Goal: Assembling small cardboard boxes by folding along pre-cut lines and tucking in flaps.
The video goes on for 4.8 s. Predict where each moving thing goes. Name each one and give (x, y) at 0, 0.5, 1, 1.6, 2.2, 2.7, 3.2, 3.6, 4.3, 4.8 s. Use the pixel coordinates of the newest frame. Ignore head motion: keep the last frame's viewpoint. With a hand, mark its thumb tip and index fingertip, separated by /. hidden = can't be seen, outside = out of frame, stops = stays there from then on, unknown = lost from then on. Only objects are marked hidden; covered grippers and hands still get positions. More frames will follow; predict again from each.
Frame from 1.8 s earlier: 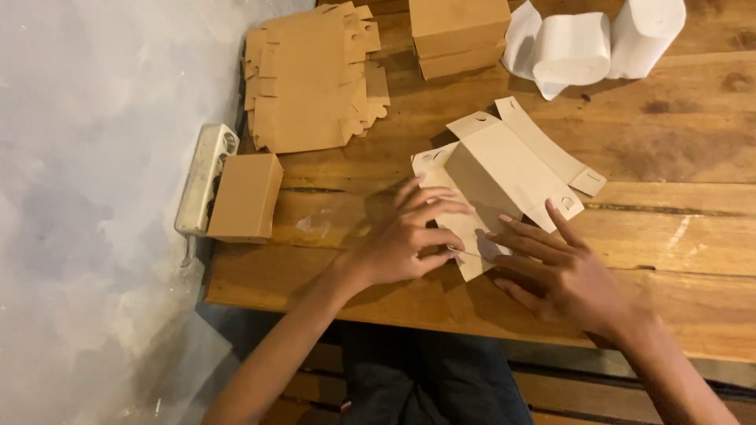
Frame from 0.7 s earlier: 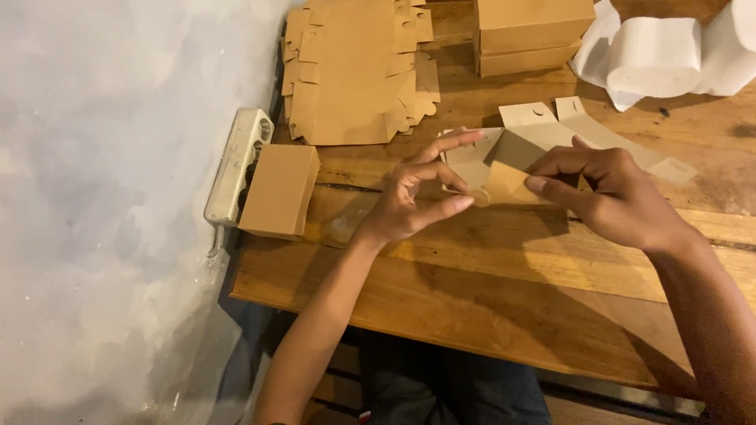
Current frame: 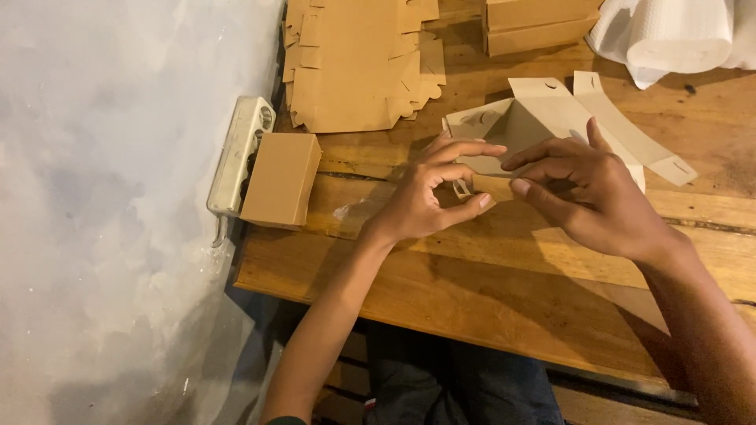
small brown cardboard box: (541, 130) (548, 135) (552, 138) (545, 137) (519, 113) (484, 142) (461, 151) (463, 158) (462, 158) (456, 153)
left hand: (489, 200)/(473, 206) (491, 214)/(479, 215) (489, 211)/(473, 216) (484, 198)/(476, 201) (463, 177)/(470, 158) (512, 200)/(518, 179) (477, 189)/(492, 167) (475, 188)/(488, 165) (480, 188)/(478, 163) (470, 178)/(477, 152)
right hand: (515, 188)/(508, 191) (513, 197)/(508, 200) (511, 201)/(500, 193) (563, 168)/(542, 182) (580, 146)/(576, 127) (518, 173)/(520, 151) (524, 170)/(524, 177) (520, 168)/(535, 167) (516, 176)/(536, 183) (519, 176)/(521, 182)

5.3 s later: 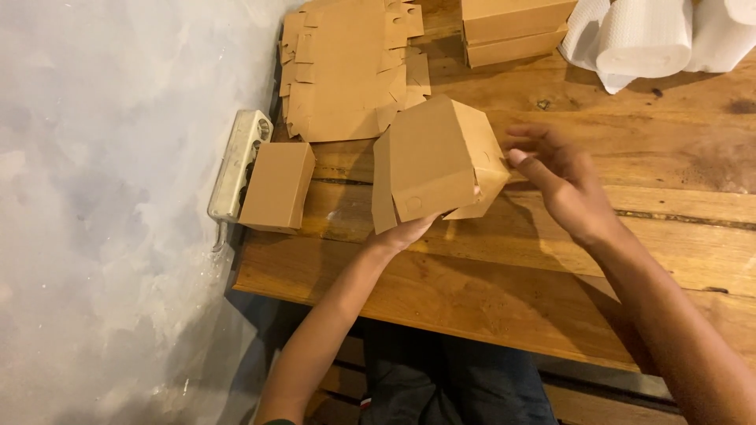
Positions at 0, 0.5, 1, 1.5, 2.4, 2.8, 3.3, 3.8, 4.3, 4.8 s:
small brown cardboard box: (439, 159) (449, 145) (491, 125) (511, 120) (477, 131) (476, 130) (474, 131) (479, 127) (484, 118) (522, 123)
left hand: (458, 200)/(455, 172) (487, 193)/(482, 163) (551, 197)/(538, 170) (535, 151)/(534, 145) (531, 149)/(523, 141) (528, 149)/(521, 140) (525, 147)/(519, 139) (540, 157)/(524, 142) (531, 147)/(524, 146) (491, 141)/(478, 119)
right hand: (513, 152)/(506, 135) (521, 166)/(508, 136) (550, 163)/(538, 144) (573, 120)/(570, 110) (543, 136)/(547, 129) (541, 138)/(544, 131) (537, 144)/(539, 130) (528, 150)/(550, 128) (520, 159)/(556, 122) (586, 114)/(610, 93)

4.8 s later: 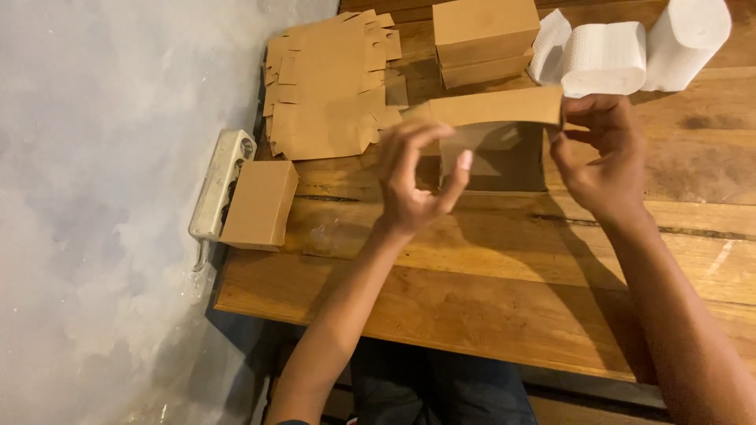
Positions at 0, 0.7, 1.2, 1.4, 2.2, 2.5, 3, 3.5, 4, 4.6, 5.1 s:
small brown cardboard box: (494, 139) (529, 125) (542, 126) (548, 128) stops
left hand: (464, 158)/(451, 137) (458, 145)/(454, 136) (475, 154)/(474, 152) (482, 159)/(481, 153) (482, 157)/(481, 151) (483, 158)/(482, 153) (482, 159)/(476, 158) (485, 162)/(479, 156) (488, 164)/(484, 156) (481, 157)/(477, 153) (497, 169)/(493, 157)
right hand: (552, 131)/(572, 112) (531, 142)/(535, 141) (518, 144)/(516, 149) (511, 152)/(509, 153) (506, 155)/(503, 162) (503, 159)/(501, 161) (505, 159)/(508, 159) (503, 164)/(506, 162) (508, 162)/(512, 158) (502, 163)/(508, 165) (506, 164)/(513, 154)

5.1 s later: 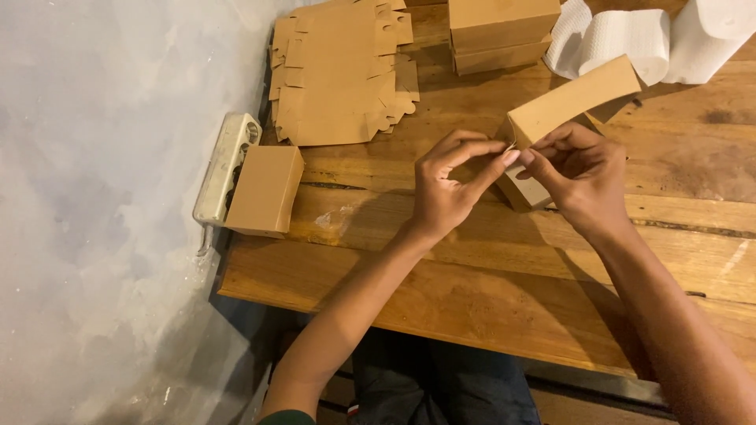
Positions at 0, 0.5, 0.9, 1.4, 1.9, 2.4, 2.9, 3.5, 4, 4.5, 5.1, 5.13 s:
small brown cardboard box: (567, 124) (565, 131) (570, 132) (524, 137) (501, 142) (491, 150) (483, 156) (483, 158) (488, 165) (484, 164) (463, 174) (463, 174)
left hand: (510, 160)/(507, 148) (505, 159)/(496, 127) (503, 151)/(506, 131) (459, 124)/(457, 127) (458, 122)/(447, 114) (435, 116)/(433, 122) (431, 115)/(423, 116) (427, 112)/(426, 108) (436, 115)/(432, 116) (459, 144)/(443, 103) (450, 198)/(460, 146) (447, 195)/(456, 140)
right hand: (519, 156)/(527, 146) (514, 151)/(516, 149) (514, 149)/(513, 152) (564, 135)/(551, 124) (547, 135)/(569, 78) (538, 151)/(551, 89) (523, 157)/(537, 100) (528, 151)/(537, 100) (541, 133)/(542, 99) (544, 120)/(543, 148) (450, 91)/(449, 82) (431, 90)/(430, 81)

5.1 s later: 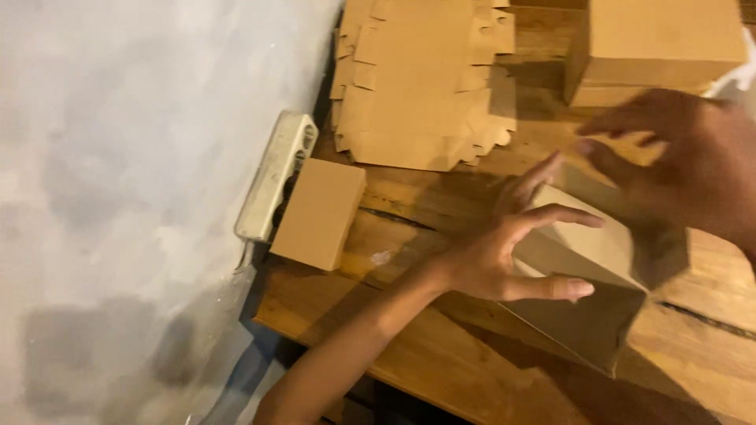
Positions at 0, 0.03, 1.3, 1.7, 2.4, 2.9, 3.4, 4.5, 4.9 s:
small brown cardboard box: (597, 266) (597, 266) (632, 181) (634, 179) (575, 196) (569, 197) (559, 202) (655, 5) (683, 4)
left hand: (571, 292)/(593, 224) (568, 287)/(592, 218) (595, 309)/(517, 157) (595, 280)/(541, 173) (580, 268)/(551, 181) (549, 215)/(535, 146) (553, 223)/(542, 166) (549, 213)/(539, 205) (525, 202)/(515, 193)
right hand: (585, 143)/(582, 130) (563, 141)/(560, 126) (728, 193)/outside (675, 238)/(731, 177) (613, 264)/(635, 210) (589, 265)/(615, 189) (556, 260)/(595, 184) (667, 47)/outside (521, 98)/(516, 47)

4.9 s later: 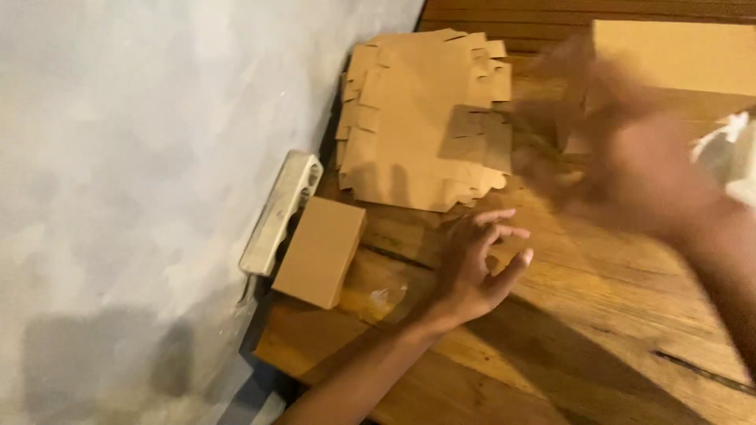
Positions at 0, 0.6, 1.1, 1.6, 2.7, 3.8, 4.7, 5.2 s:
flat die-cut cardboard box blank: (423, 120) (429, 110) (442, 29) (662, 242) (594, 392) (563, 357) (542, 348) (540, 347)
left hand: (524, 250)/(515, 239) (511, 236)/(506, 233) (493, 242)/(482, 198) (449, 247)/(451, 242) outside outside/(672, 329) outside/(669, 336) outside/(684, 340)
right hand: (522, 156)/(518, 108) (398, 202)/(397, 169) (511, 47)/(534, 60) outside (627, 278)/(609, 257) (731, 336)/(733, 324) (743, 331)/(700, 348) (714, 352)/(687, 342)

